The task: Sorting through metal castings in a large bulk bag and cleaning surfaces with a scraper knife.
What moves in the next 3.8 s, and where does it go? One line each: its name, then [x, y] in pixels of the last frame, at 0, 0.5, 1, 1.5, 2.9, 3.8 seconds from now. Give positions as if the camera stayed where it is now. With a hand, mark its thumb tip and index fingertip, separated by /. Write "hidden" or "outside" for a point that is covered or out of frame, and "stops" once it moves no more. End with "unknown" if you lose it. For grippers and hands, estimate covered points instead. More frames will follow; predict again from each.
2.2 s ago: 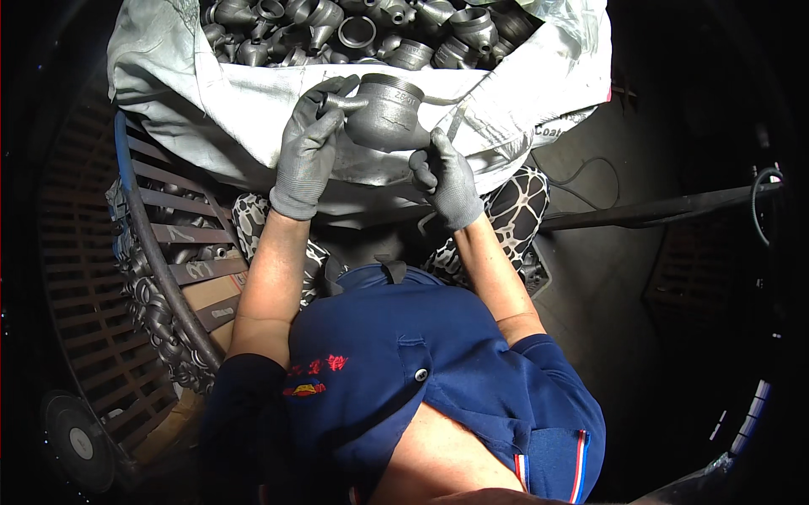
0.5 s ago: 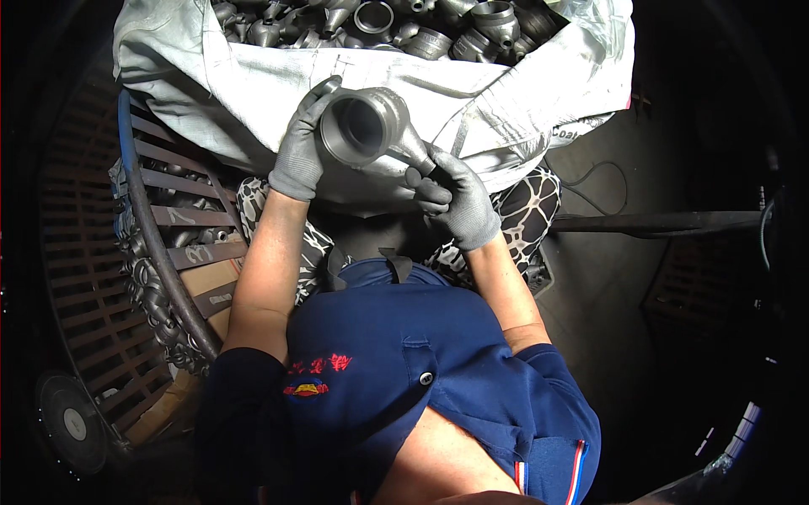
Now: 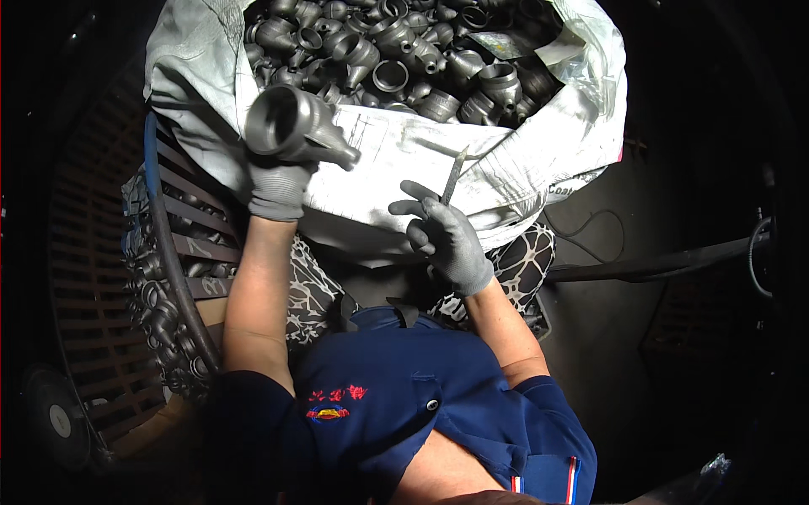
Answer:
scraper knife: [453, 179] [453, 176] [445, 155] [438, 160] [452, 186] [471, 184]
gray metal casting: [293, 126] [96, 233] hidden hidden hidden hidden
gray metal casting: [355, 57] [355, 57] [355, 57] [356, 71] [380, 177] [390, 171]
left hand: [260, 118]/[290, 101] [85, 217]/[84, 201] [274, 41]/[278, 34] [348, 64]/[351, 56] [344, 158]/[370, 147] [342, 155]/[348, 144]
right hand: [434, 203]/[406, 193] [444, 201]/[424, 190] [436, 180]/[415, 178] [432, 184]/[412, 181] [426, 205]/[410, 212] [449, 199]/[432, 187]

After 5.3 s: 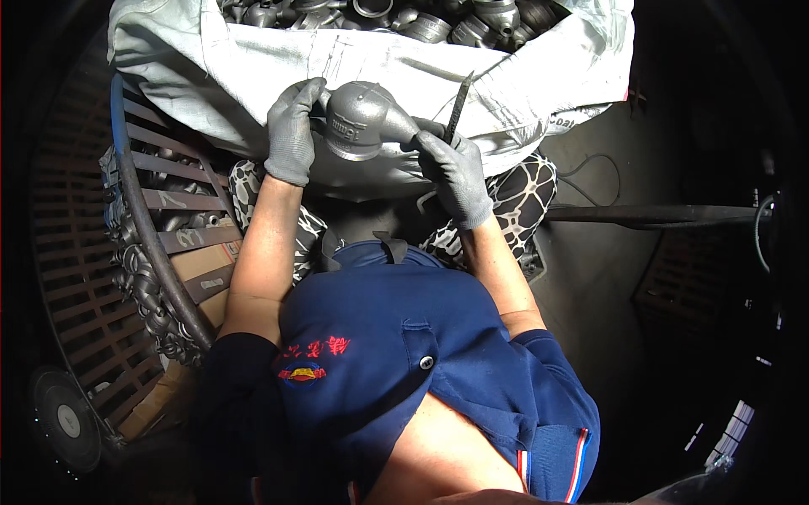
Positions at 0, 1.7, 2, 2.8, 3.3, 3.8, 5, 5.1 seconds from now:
scraper knife: [456, 111] [427, 97] [440, 69] [417, 77] [425, 82] [450, 121] [491, 98] [483, 83]
gray metal casting: [362, 120] [78, 223] hidden hidden hidden hidden hidden hidden
gray metal casting: outside outside outside outside [374, 60] [386, 106] [384, 114] [376, 141]
left hand: [316, 83]/[324, 83] [80, 214]/[78, 198] [84, 95]/[91, 81] outside [379, 59]/[376, 47] [329, 69]/[319, 43] [290, 88]/[318, 79] [311, 89]/[364, 90]
right hand: [425, 132]/[412, 129] [432, 126]/[407, 121] [435, 95]/[410, 91] [420, 100]/[397, 98] [411, 99]/[389, 104] [425, 137]/[411, 152] [444, 127]/[421, 119] [443, 120]/[421, 112]

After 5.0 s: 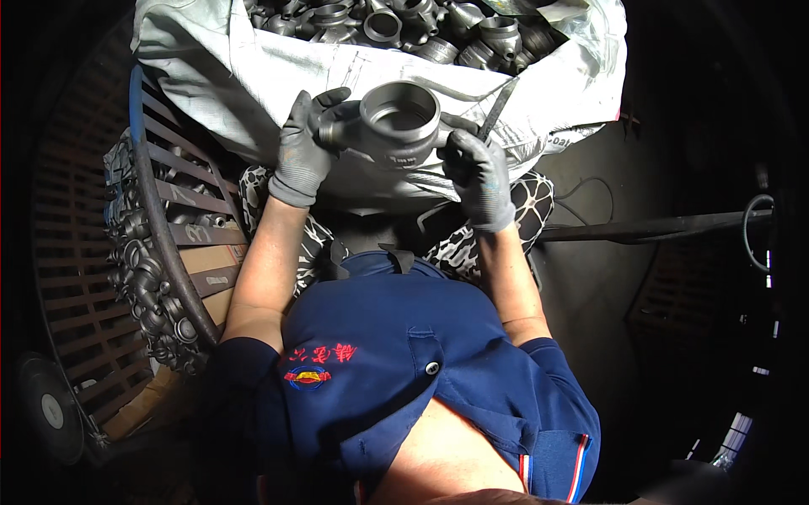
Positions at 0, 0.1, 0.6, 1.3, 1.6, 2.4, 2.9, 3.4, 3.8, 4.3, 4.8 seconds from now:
scraper knife: [496, 112] [489, 98] [462, 124] [455, 125] [462, 123] [415, 148] [507, 114] [486, 145] [486, 131] [537, 174] [572, 269]
gray metal casting: [397, 125] [388, 150] [364, 125] [359, 109] [366, 109] [370, 126] [375, 134] [382, 137] [388, 140] [472, 136] [547, 246]
left hand: [312, 94]/[338, 89] [331, 97]/[379, 102] [324, 103]/[356, 96] [313, 104]/[326, 88] [319, 102]/[328, 88] [333, 110]/[366, 107] [342, 112]/[382, 110] [339, 114]/[382, 109] [356, 104]/[379, 107] [448, 105]/[456, 89] [443, 135]/[450, 129]
right hand: [453, 137]/[431, 130] [454, 130]/[433, 122] [433, 142]/[417, 142] [411, 153]/[405, 131] [418, 145]/[414, 128] [384, 163]/[386, 134] [464, 109]/[436, 107] [438, 120]/[438, 102] [454, 127]/[439, 124] [513, 183]/[507, 167] [554, 259]/[549, 262]

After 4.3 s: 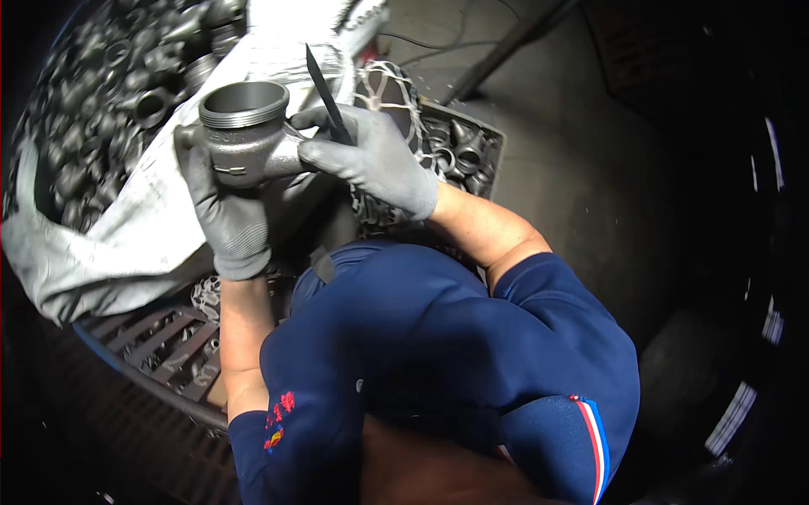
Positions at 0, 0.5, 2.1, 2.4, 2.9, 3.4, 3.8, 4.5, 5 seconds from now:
scraper knife: [326, 98] [511, 107] [291, 87] [294, 81] [241, 81] [181, 100] [231, 163] [215, 146] [216, 153]
gray metal casting: [250, 134] [470, 104] hidden hidden hidden hidden hidden hidden hidden
gray metal casting: hidden hidden [234, 2] [217, 10] [190, 126] [234, 192] [184, 191] stops
left hand: [191, 156]/[195, 123] [239, 154]/[249, 132] [219, 8]/outside [212, 19]/[206, 17] [190, 133]/[183, 126] [219, 183]/[238, 150] [153, 213]/[160, 178] [164, 215]/[176, 179] [168, 212]/[181, 173]
right hand: [305, 143]/[296, 127] [484, 113]/[481, 119] [279, 111]/[276, 129] [282, 107]/[277, 121] [217, 120]/[214, 94] [188, 139]/[185, 138] [240, 203]/[230, 199] [213, 218]/[196, 196] [216, 225]/[195, 199]

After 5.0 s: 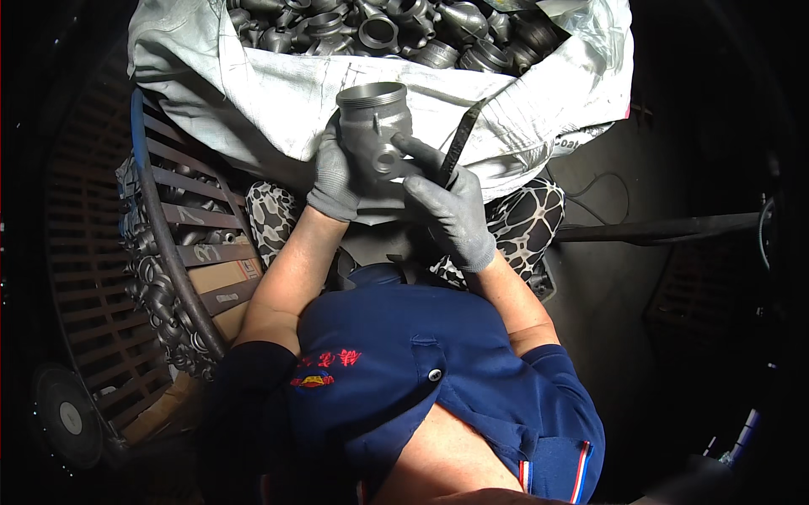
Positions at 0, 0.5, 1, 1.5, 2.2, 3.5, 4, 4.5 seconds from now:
scraper knife: [460, 140] [480, 136] [476, 138] [471, 139] [465, 146] [455, 125] [459, 117] [423, 109]
gray metal casting: [374, 126] [384, 120] [395, 124] [400, 128] [386, 138] [126, 217] hidden hidden
gray metal casting: [464, 20] [464, 20] [464, 20] [464, 20] [464, 20] [464, 20] [464, 20] [440, 17]
left hand: [333, 116]/[374, 105] [337, 105]/[338, 91] [351, 105]/[351, 89] [362, 111]/[365, 81] [348, 104]/[354, 90] [110, 225]/[110, 218] outside [455, 6]/outside
right hand: [409, 180]/[402, 143] [445, 152]/[430, 137] [454, 153]/[436, 138] [453, 154]/[429, 143] [448, 159]/[422, 174] [429, 137]/[409, 150] [439, 127]/[417, 139] [418, 125]/[400, 137]

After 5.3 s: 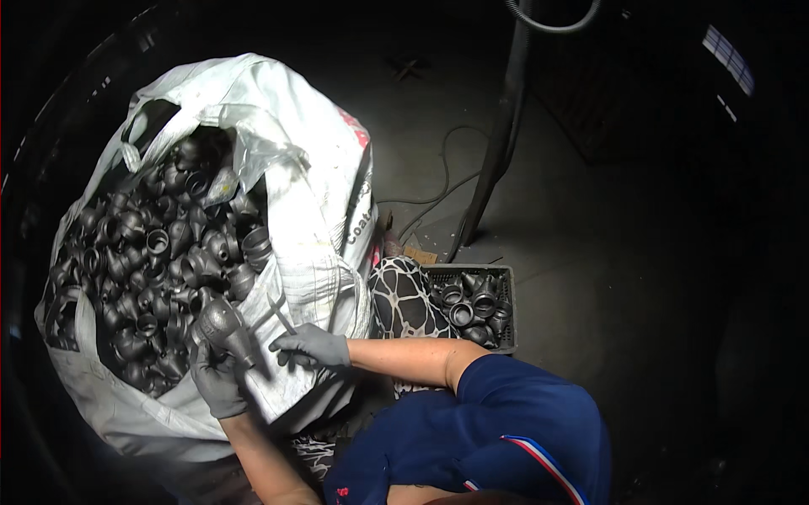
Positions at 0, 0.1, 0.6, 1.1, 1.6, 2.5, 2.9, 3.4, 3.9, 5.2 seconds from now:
scraper knife: [282, 317] [285, 320] [290, 343] [302, 345] [300, 348] [298, 339] [294, 342] [300, 327] stops
gray metal casting: [224, 326] [235, 340] [246, 374] [258, 382] [261, 399] [254, 393] [254, 389] [258, 386] stops
left hand: [212, 341]/[214, 330] [228, 357]/[229, 347] [245, 386]/[241, 375] [207, 405]/[206, 392] [233, 400]/[220, 372] [234, 391]/[230, 375] [235, 391]/[233, 375] [239, 389]/[237, 377] [232, 393]/[237, 387] [228, 394]/[234, 383]
right hand: [280, 343]/[278, 356] [280, 347]/[277, 361] [287, 373]/[286, 377] [303, 368]/[305, 381] [305, 385]/[292, 376] [290, 375]/[281, 360] [289, 381]/[277, 362] [292, 361]/[285, 353] [295, 353]/[286, 344] [300, 341]/[310, 365]

